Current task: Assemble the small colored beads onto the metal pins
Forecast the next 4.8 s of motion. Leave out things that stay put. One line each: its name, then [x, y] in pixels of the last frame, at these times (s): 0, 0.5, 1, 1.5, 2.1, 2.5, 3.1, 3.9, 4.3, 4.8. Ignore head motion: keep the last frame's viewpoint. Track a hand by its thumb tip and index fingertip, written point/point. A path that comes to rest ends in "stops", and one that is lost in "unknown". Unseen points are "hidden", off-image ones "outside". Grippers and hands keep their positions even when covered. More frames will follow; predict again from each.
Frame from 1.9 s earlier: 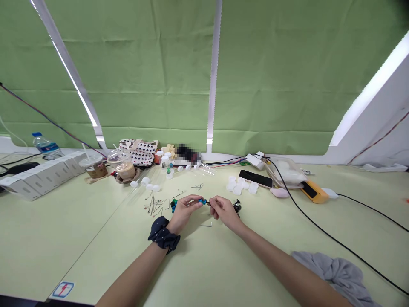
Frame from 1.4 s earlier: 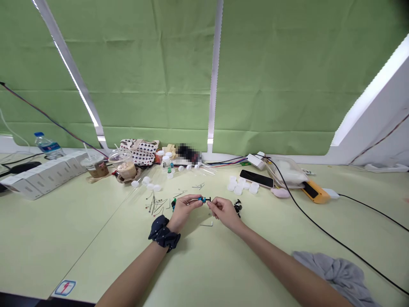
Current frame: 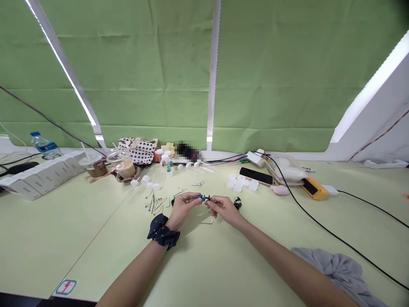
right hand: [209, 202]/[207, 208] [212, 197]/[211, 193] [212, 196]/[211, 198] [211, 200]/[212, 198] [211, 200]/[210, 192] [208, 203]/[210, 199] [213, 196]/[212, 192] [208, 205]/[206, 200] [207, 207]/[204, 203] [207, 207]/[203, 202]

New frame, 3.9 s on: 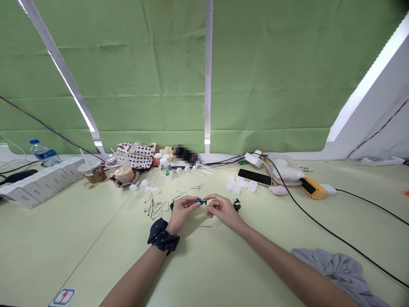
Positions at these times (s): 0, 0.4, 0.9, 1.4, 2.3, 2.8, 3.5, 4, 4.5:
blue bead assembly on a metal pin: [202, 201] [200, 200] [199, 200] [203, 203] [212, 211] [213, 203] [216, 198] [218, 194] [210, 206]
clear plastic tube with white base: hidden hidden hidden hidden hidden hidden hidden [196, 175] [197, 220]
left hand: [200, 204]/[199, 199] [199, 204]/[198, 198] [199, 203]/[198, 198] [201, 205]/[201, 200] [217, 220]/[219, 206] [214, 208]/[219, 196] [189, 176]/[192, 173] [200, 182]/[201, 179] [211, 212]/[202, 203]
right hand: [206, 207]/[205, 202] [205, 210]/[203, 206] [205, 210]/[202, 205] [208, 206]/[204, 201] [218, 190]/[217, 207] [225, 187]/[221, 202] [228, 184]/[222, 197] [235, 179]/[227, 194] [227, 187]/[221, 204]

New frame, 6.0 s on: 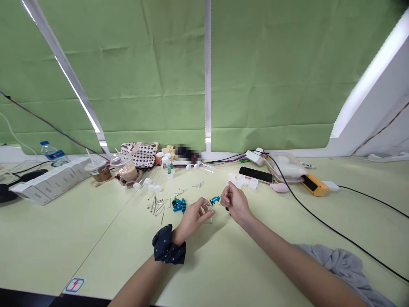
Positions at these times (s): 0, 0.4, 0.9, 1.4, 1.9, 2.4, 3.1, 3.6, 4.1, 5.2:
blue bead assembly on a metal pin: [215, 200] [212, 213] [202, 225] [203, 221] hidden hidden [191, 204] [195, 208] hidden [199, 210]
clear plastic tube with white base: [204, 211] [208, 216] [201, 227] [200, 226] [199, 227] [198, 227] [191, 208] [193, 213] [200, 215] [199, 212]
silver hex key: [208, 223] hidden hidden hidden hidden hidden [208, 218] [214, 193] hidden hidden
left hand: [213, 211]/[210, 209] [220, 219]/[214, 218] [214, 213]/[215, 216] [209, 207]/[211, 209] [211, 212]/[212, 213] [211, 214]/[212, 215] [193, 192]/[197, 193] [198, 196]/[201, 192] [204, 203]/[206, 196] [204, 207]/[204, 198]
right hand: [229, 181]/[227, 195] [221, 187]/[219, 208] [213, 201]/[215, 203] [216, 204]/[215, 200] [213, 199]/[212, 195] [214, 198]/[212, 194] [208, 219]/[208, 217] [219, 193]/[217, 197] [213, 181]/[209, 180] [215, 181]/[215, 177]

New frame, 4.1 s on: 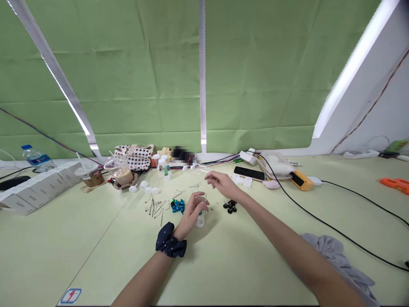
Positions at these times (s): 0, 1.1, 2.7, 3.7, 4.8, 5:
blue bead assembly on a metal pin: hidden [197, 209] [197, 213] [171, 171] stops
clear plastic tube with white base: [201, 213] [199, 211] [199, 210] [171, 168] stops
white plastic cap: hidden hidden [198, 201] [170, 161] stops
left hand: [204, 201]/[205, 195] [204, 206]/[203, 197] [208, 213]/[207, 205] [161, 188]/[160, 187] [159, 202]/[160, 201] [168, 200]/[169, 200]
right hand: [211, 181]/[207, 180] [213, 180]/[212, 177] [199, 209]/[194, 197] [181, 172]/[181, 165] [198, 196]/[194, 192] [183, 196]/[179, 192]

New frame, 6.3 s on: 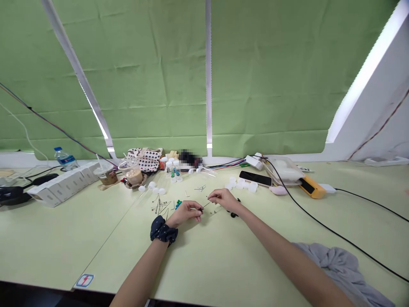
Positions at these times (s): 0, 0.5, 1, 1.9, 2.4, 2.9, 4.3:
thin metal pin: [206, 205] [206, 207] [203, 196] stops
left hand: [202, 214]/[203, 211] [206, 217]/[206, 211] [203, 207]/[206, 202] stops
right hand: [209, 200]/[208, 200] [208, 202]/[206, 205] [226, 189]/[224, 189] [205, 191]/[203, 190] [220, 198]/[217, 197] [214, 210]/[211, 214] [215, 211]/[211, 215]

